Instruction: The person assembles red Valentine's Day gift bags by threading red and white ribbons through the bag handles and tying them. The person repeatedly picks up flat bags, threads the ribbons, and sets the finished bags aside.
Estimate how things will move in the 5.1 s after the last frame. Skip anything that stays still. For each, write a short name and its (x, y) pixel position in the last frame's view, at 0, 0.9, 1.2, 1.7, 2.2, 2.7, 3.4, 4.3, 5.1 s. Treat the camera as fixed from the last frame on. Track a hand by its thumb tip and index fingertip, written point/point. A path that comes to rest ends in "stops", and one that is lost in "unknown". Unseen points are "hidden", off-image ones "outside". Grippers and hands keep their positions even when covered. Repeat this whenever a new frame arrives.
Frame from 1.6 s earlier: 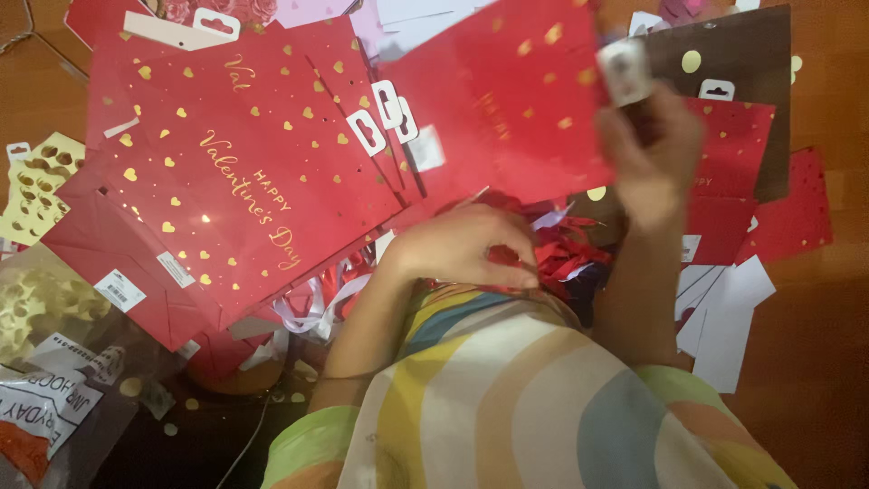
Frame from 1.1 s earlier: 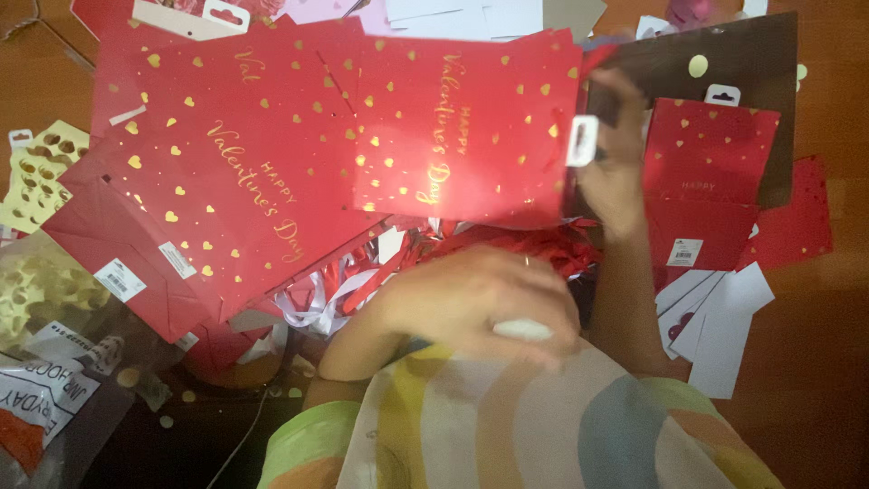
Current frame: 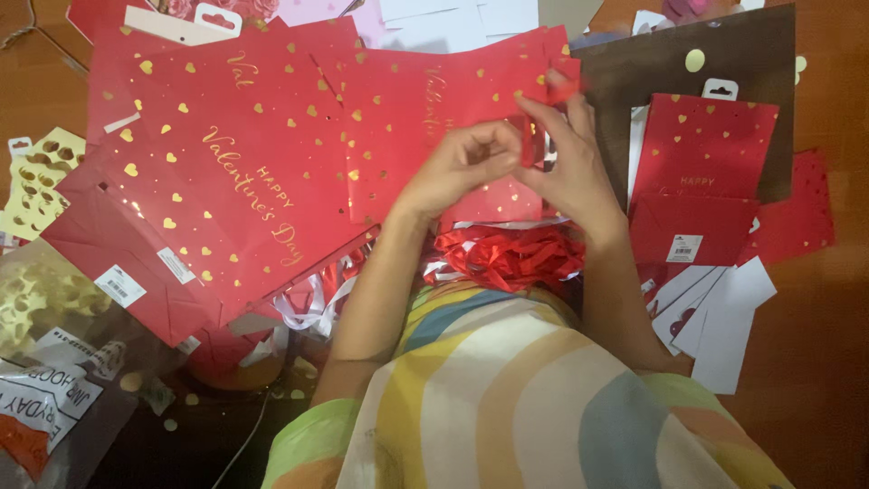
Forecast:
red Valentine's gift bag: (445, 136) (429, 140) (430, 141) (428, 140) (424, 139) (419, 141) stops
red ribbon handle: (530, 143) (524, 126) (503, 138) (497, 139) (488, 138) (477, 140) (475, 137) (460, 139) (471, 109)
left hand: (515, 161)/(513, 161) (526, 138)/(521, 105) (492, 140)/(507, 111) (494, 134)/(498, 120) (491, 116)/(489, 109) (476, 117)/(479, 112) (486, 112)/(487, 100) (469, 119)/(473, 98) (484, 122)/(473, 118)
right hand: (514, 170)/(522, 101) (545, 129)/(544, 95) (545, 131)/(542, 99) (538, 129)/(530, 107) (531, 108)/(516, 99) (507, 119)/(498, 95) (518, 114)/(521, 105) stops

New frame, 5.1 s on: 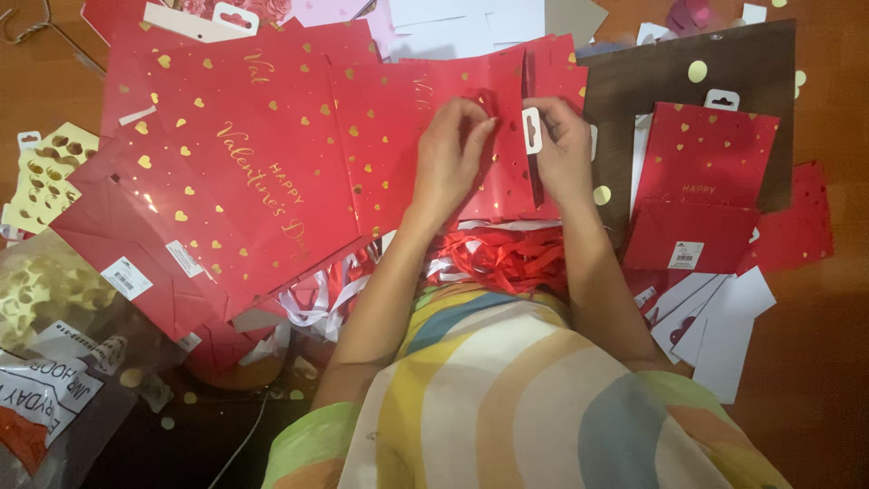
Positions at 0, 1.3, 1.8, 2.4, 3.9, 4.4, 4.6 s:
red Valentine's gift bag: (434, 143) (282, 157) stops
red Valentine's gift bag: hidden (496, 122) (496, 122) (486, 128) (424, 117) stops
red ribbon handle: (478, 111) (502, 271) (502, 271) hidden hidden hidden hidden
white ribbon handle: hidden (567, 142) (567, 142) (567, 142) (509, 132) (486, 168) (496, 172)
left hand: (490, 125)/(480, 121) (535, 225)/(547, 211) (526, 170)/(537, 167) (471, 132)/(479, 123) (507, 160)/(498, 168) (494, 117)/(486, 117) (510, 119)/(490, 110)
right hand: (527, 118)/(521, 108) (447, 160)/(443, 96) (573, 117)/(591, 86) (566, 113)/(574, 111) (506, 115)/(508, 99) (514, 122)/(517, 103) (516, 123)/(514, 102)

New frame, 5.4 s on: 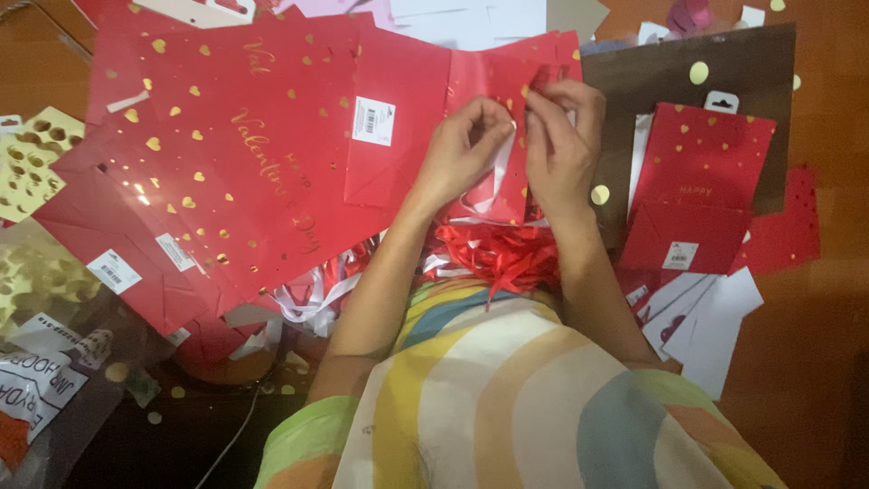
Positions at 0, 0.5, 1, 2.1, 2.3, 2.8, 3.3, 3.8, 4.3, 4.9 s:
red Valentine's gift bag: (445, 128) (446, 128) (446, 128) (444, 129) (445, 129) (474, 115) (475, 138) (441, 138) stops
white ribbon handle: (494, 174) (487, 182) (487, 185) (479, 193) (479, 193) (489, 163) (529, 217) stops
white ribbon handle: hidden hidden hidden hidden hidden hidden (562, 88) (518, 113) (521, 124) (532, 139)
left hand: (506, 126)/(505, 123) (497, 120)/(501, 97) (498, 124)/(503, 97) (501, 126)/(509, 110) (501, 127)/(515, 110) (474, 138)/(498, 138) (514, 255)/(523, 252) (539, 134)/(510, 105) (518, 134)/(507, 136) (530, 148)/(531, 124)
right hand: (534, 118)/(533, 98) (527, 121)/(528, 103) (521, 127)/(521, 117) (529, 125)/(524, 120) (535, 123)/(533, 114) (571, 99)/(574, 93) (576, 129)/(585, 100) (561, 156)/(551, 153) (551, 134)/(551, 134) (532, 141)/(538, 101)

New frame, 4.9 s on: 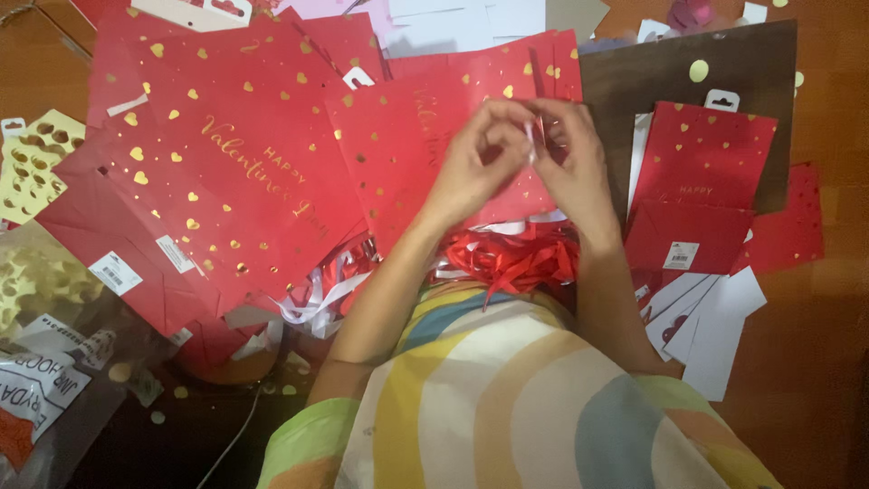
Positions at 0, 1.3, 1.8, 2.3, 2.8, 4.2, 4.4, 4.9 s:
white ribbon handle: (530, 141) (496, 115) (478, 117) (478, 113) (479, 166) (477, 167) (476, 167) (474, 179)
left hand: (527, 150)/(528, 126) (518, 145)/(507, 138) (511, 152)/(506, 153) (501, 141)/(497, 119) (487, 112)/(488, 99) (492, 110)/(496, 97) (490, 114)/(495, 83) (490, 119)/(506, 82)
right hand: (529, 143)/(535, 104) (543, 155)/(541, 136) (534, 149)/(532, 144) (538, 139)/(534, 130) (514, 168)/(508, 140) (517, 104)/(517, 95) (520, 108)/(517, 95) (539, 82)/(531, 88)

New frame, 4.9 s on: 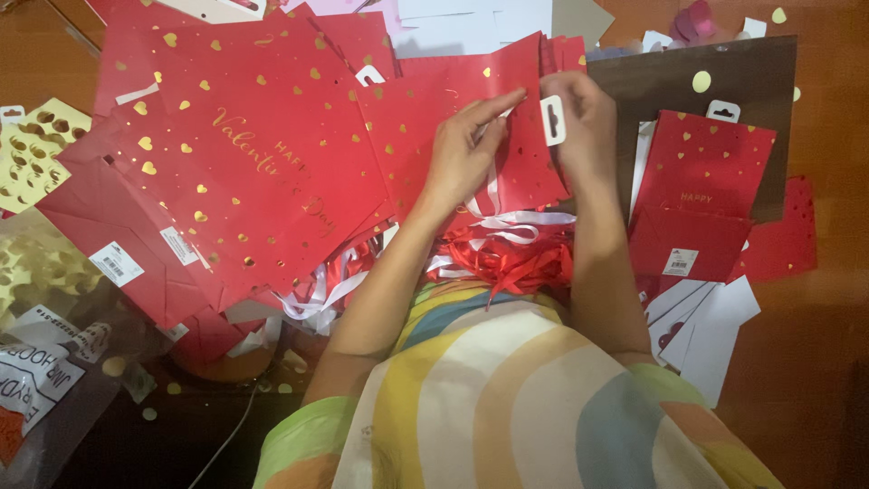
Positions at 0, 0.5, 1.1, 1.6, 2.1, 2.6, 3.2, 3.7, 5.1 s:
red Valentine's gift bag: (455, 140) (517, 108) (352, 91) (339, 130) stops
red Valentine's gift bag: hidden hidden (503, 119) (503, 119) (503, 119) (504, 117) (516, 109) (509, 114) (486, 128)
white ribbon handle: (490, 177) hidden hidden (580, 213) stops
red ribbon handle: hidden hidden hidden hidden (548, 132) (543, 139) (579, 138) (563, 117) (521, 141)
left hand: (501, 120)/(519, 84) (535, 189)/(531, 172) (541, 279)/(546, 269) (544, 208)/(545, 200) (531, 143)/(529, 133) (542, 132)/(540, 141) (567, 175)/(566, 177) (576, 129)/(554, 76) (515, 116)/(522, 94)
right hand: (551, 86)/(542, 91) (616, 109)/(625, 97) (533, 33)/(536, 39) (590, 110)/(589, 95) (562, 132)/(563, 118) (539, 136)/(553, 132) (559, 136)/(570, 94) (593, 115)/(582, 96) (541, 127)/(537, 115)

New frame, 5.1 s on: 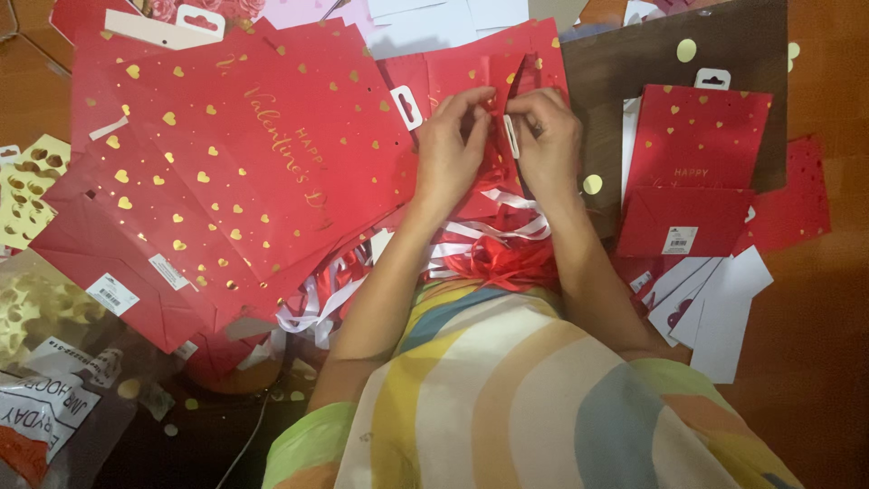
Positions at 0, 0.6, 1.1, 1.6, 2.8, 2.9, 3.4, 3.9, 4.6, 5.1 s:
red Valentine's gift bag: (459, 125) (459, 124) (461, 121) (461, 123) (470, 118) (489, 114) (562, 67) (420, 90) (427, 95) (439, 100)
red ribbon handle: (494, 136) (494, 132) (502, 132) (496, 136) (503, 237) (502, 245) hidden hidden hidden hidden
red ribbon handle: hidden hidden hidden hidden hidden hidden hidden (496, 120) (475, 136) (494, 149)
left hand: (485, 111)/(489, 87) (486, 111)/(492, 86) (520, 168)/(509, 119) (508, 161)/(498, 153) (513, 263)/(521, 247) (511, 271)/(524, 260) (526, 334)/(547, 298) (504, 138)/(483, 113) (425, 169)/(442, 188) (509, 112)/(486, 87)
right hand: (515, 118)/(509, 107) (514, 110)/(515, 104) (526, 113)/(526, 99) (534, 168)/(531, 154) (540, 147)/(543, 142) (566, 140)/(566, 134) (613, 147)/(621, 120) (536, 138)/(520, 131) (515, 129)/(523, 115) (523, 133)/(526, 100)

